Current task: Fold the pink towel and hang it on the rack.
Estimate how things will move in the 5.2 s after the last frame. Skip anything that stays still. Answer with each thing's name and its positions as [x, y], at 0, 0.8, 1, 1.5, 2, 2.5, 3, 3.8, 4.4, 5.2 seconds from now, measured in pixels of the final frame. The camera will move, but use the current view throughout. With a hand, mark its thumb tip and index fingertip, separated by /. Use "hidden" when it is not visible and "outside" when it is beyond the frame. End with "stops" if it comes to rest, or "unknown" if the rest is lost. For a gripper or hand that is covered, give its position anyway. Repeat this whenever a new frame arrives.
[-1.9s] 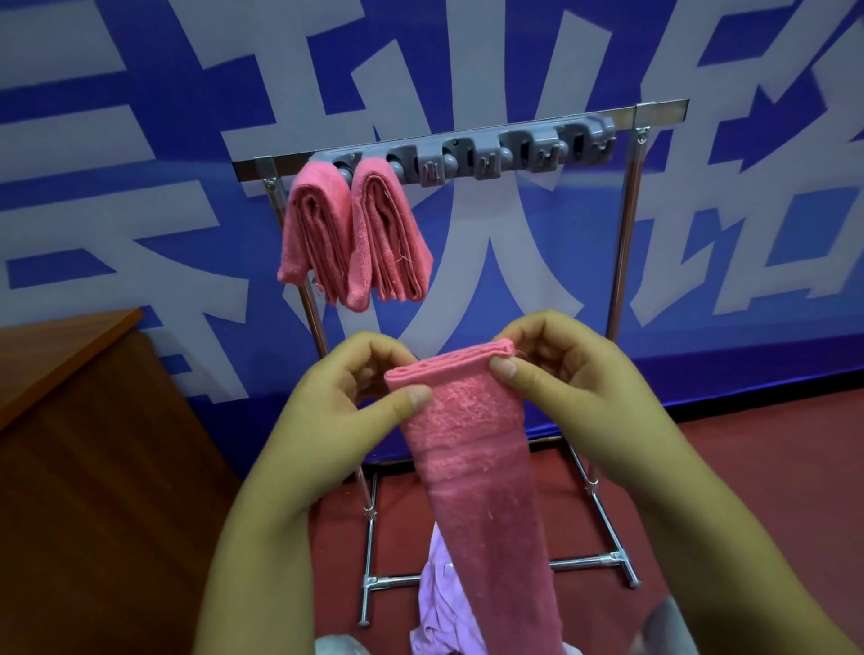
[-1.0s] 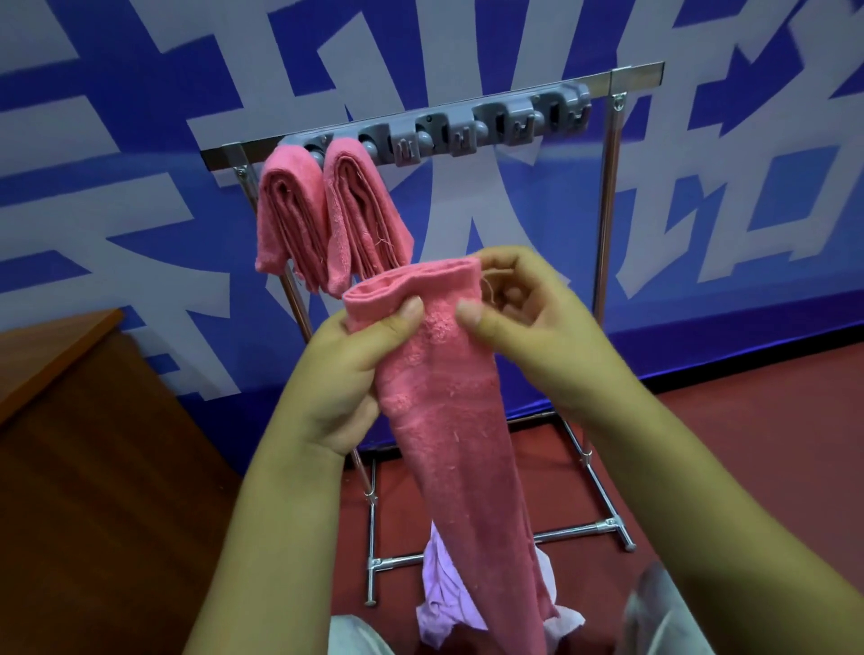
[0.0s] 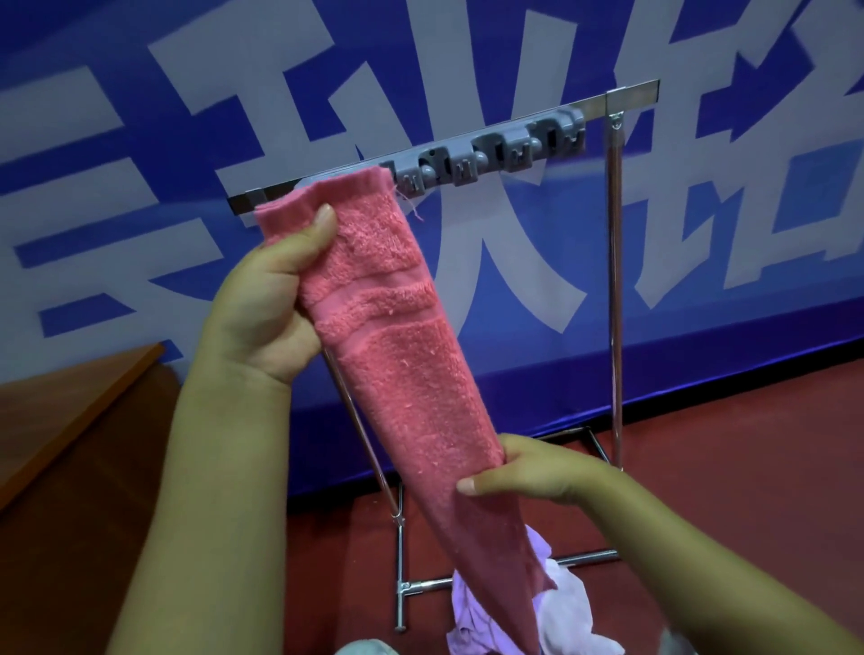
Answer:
pink towel: [425, 405] [491, 430] [468, 430] [452, 430] [445, 422] [470, 389] [469, 448] [463, 445] [460, 417] [449, 412]
left hand: [342, 217]/[357, 207] [377, 449]/[395, 444] [419, 482]/[444, 509] [352, 331]/[375, 339] [451, 367]/[433, 353] [442, 333]/[440, 344] [453, 363]/[442, 369] [445, 364]/[455, 339] [448, 319]/[458, 304] [409, 316]/[410, 292]
right hand: [459, 488]/[448, 479] [497, 350]/[451, 353] [490, 330]/[467, 334] [476, 294]/[445, 296] [480, 289]/[423, 287] [462, 334]/[426, 327] [460, 348]/[453, 352] [449, 282]/[430, 283] [455, 315]/[429, 330] [441, 313]/[438, 288]

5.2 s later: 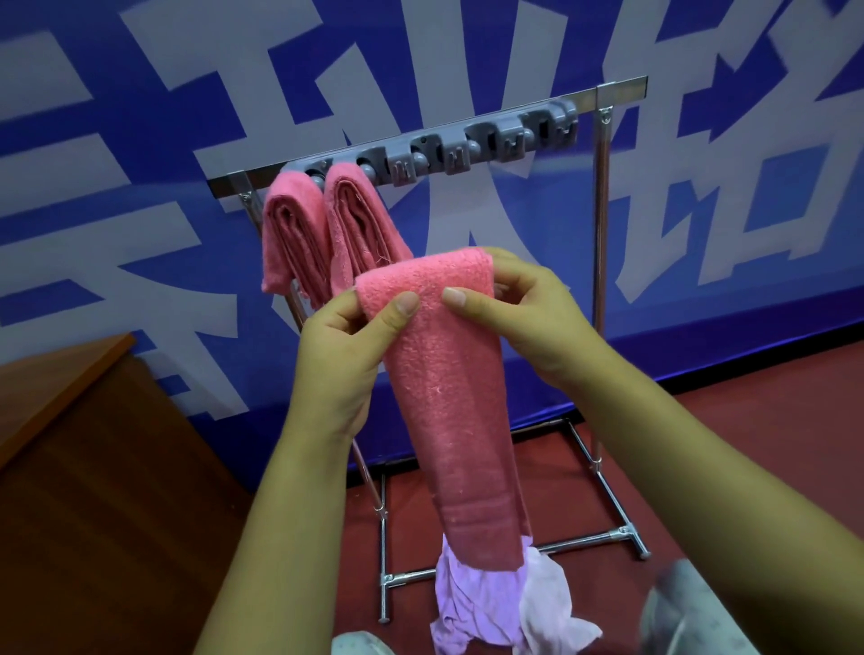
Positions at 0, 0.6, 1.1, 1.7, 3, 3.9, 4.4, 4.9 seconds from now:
pink towel: [452, 398] [446, 414] [454, 435] [469, 354] [485, 351] [499, 323] [500, 214] [445, 179]
left hand: [413, 299]/[413, 275] [419, 282]/[417, 263] [389, 382]/[444, 377] [416, 432]/[422, 409] [446, 278]/[456, 283] [416, 417]/[419, 412] [513, 278]/[463, 203] [407, 184]/[411, 167]
right hand: [444, 298]/[439, 273] [464, 418]/[419, 403] [453, 343]/[428, 353] [540, 258]/[506, 252] [559, 399]/[455, 429] [551, 279]/[521, 284] [508, 168]/[490, 190] [503, 158]/[446, 167]

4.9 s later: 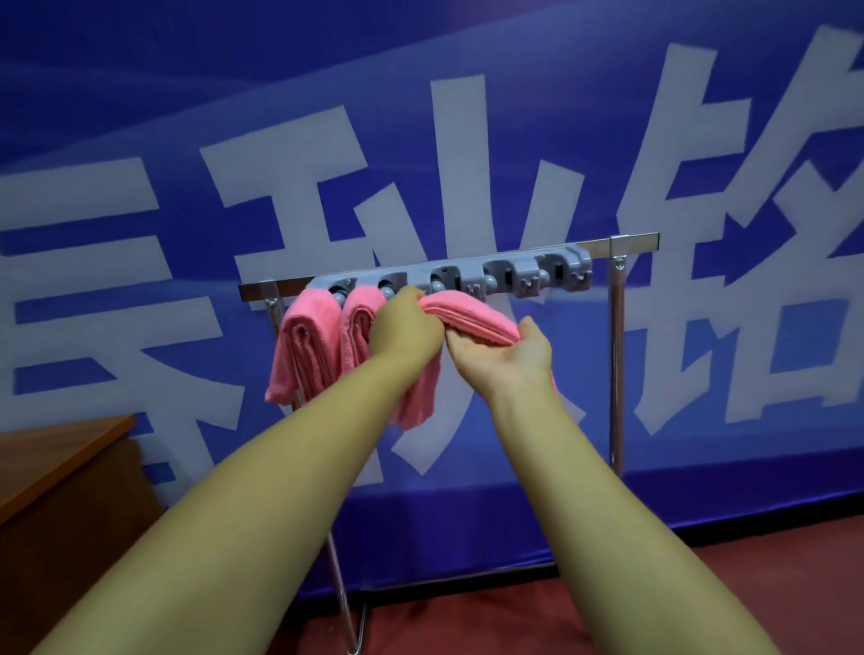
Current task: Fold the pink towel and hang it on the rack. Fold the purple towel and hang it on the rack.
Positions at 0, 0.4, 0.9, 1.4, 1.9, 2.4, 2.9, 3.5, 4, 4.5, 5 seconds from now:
pink towel: [459, 315] [433, 284] [426, 294] [430, 299] [434, 338] [421, 357] stops
left hand: [420, 320]/[427, 302] [391, 281]/[390, 257] [391, 295]/[401, 263] [402, 299]/[413, 283] [405, 333]/[406, 281] [449, 613]/[448, 570] outside outside outside outside/[425, 652] outside
right hand: [516, 307]/[460, 306] [477, 288]/[433, 282] [442, 298]/[422, 292] [454, 297]/[425, 298] [473, 363]/[457, 361] [546, 554]/[534, 553] outside outside outside [492, 585]/[480, 582] [488, 523]/[474, 533]

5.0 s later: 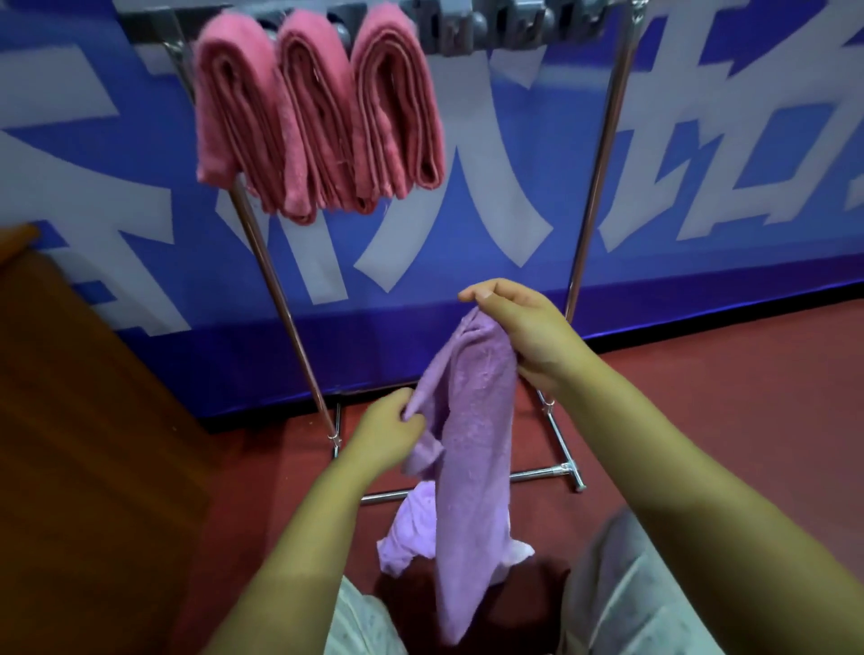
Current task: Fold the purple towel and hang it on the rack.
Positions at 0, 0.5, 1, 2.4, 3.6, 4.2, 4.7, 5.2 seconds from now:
purple towel: [473, 452] [458, 440] [472, 421] [478, 374] [466, 456] [477, 466] [479, 470] [476, 475]
left hand: [413, 420]/[423, 420] [422, 312]/[444, 316] [473, 336]/[439, 295] [262, 276]/[283, 274] [452, 338]/[449, 338] [464, 336]/[476, 326] [498, 332]/[492, 323] [485, 345]/[490, 339]
right hand: [473, 292]/[460, 299] [428, 378]/[421, 272] [456, 294]/[441, 298] [645, 211]/[628, 235] [472, 313]/[457, 324] [480, 314]/[459, 317] [466, 359]/[470, 338] [471, 378]/[490, 349]

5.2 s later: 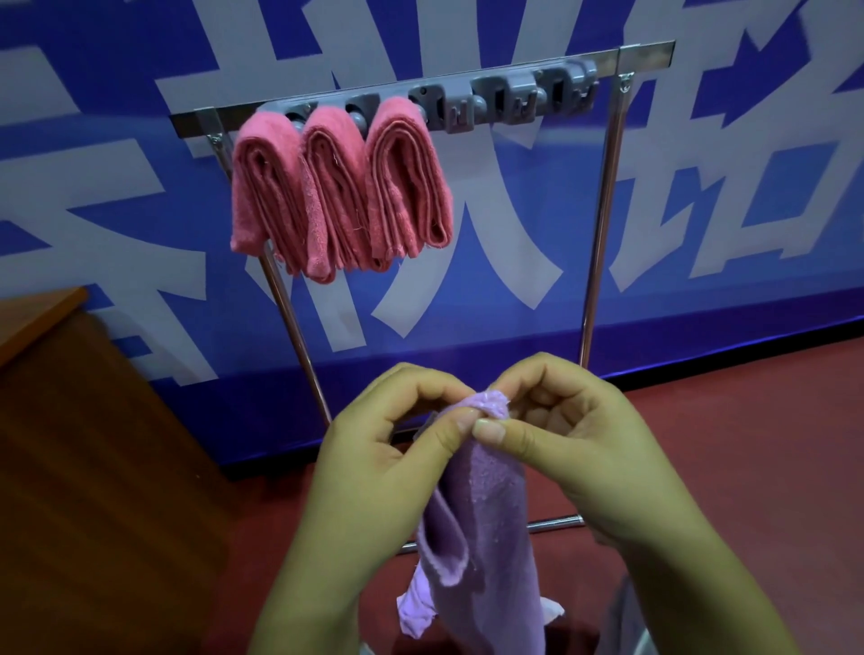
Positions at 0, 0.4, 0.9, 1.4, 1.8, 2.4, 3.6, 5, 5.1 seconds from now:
purple towel: [486, 533] [489, 527] [499, 483] [447, 450] [431, 493] [474, 472] [486, 496] [465, 517] [459, 518]
left hand: [484, 412]/[489, 405] [477, 427]/[471, 403] [386, 415]/[396, 397] [316, 312]/[330, 303] [349, 338]/[343, 351] [463, 380]/[460, 376] [389, 398]/[394, 384] [410, 446]/[400, 443] [420, 436]/[377, 429]
right hand: [473, 444]/[489, 416] [488, 391]/[481, 386] [561, 338]/[551, 323] [643, 311]/[615, 297] [494, 315]/[520, 317] [455, 379]/[466, 368] [498, 387]/[492, 369] [488, 400]/[477, 392] [485, 396]/[470, 388]

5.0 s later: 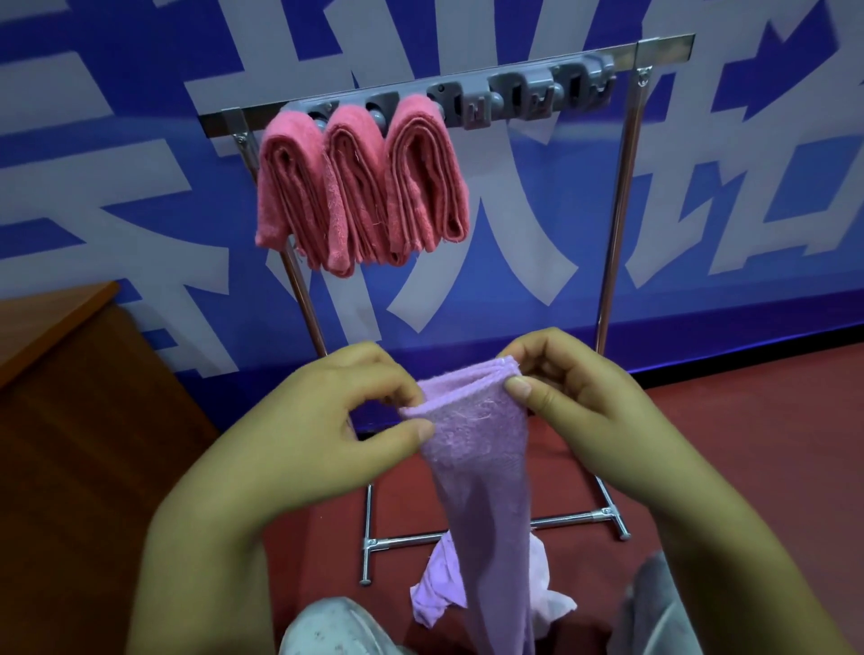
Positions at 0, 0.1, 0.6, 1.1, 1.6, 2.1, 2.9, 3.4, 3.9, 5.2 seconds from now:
purple towel: [483, 493] [478, 492] [488, 479] [489, 494] [445, 424] [442, 450] [470, 477] [479, 416] [472, 420] [488, 388]
left hand: [431, 425]/[421, 423] [441, 415]/[401, 408] [447, 370]/[466, 317] [469, 333]/[474, 326] [424, 282]/[433, 271] [368, 229]/[365, 229] [364, 427]/[375, 428] [434, 370]/[450, 335] [460, 368]/[462, 338] [457, 307]/[449, 270]
right hand: [506, 384]/[495, 377] [502, 379]/[488, 371] [507, 340]/[495, 330] [446, 432]/[456, 370] [460, 486]/[470, 470] [481, 539]/[456, 524] [509, 380]/[449, 391] [496, 286]/[427, 296] [494, 245]/[427, 272] [479, 249]/[474, 228]

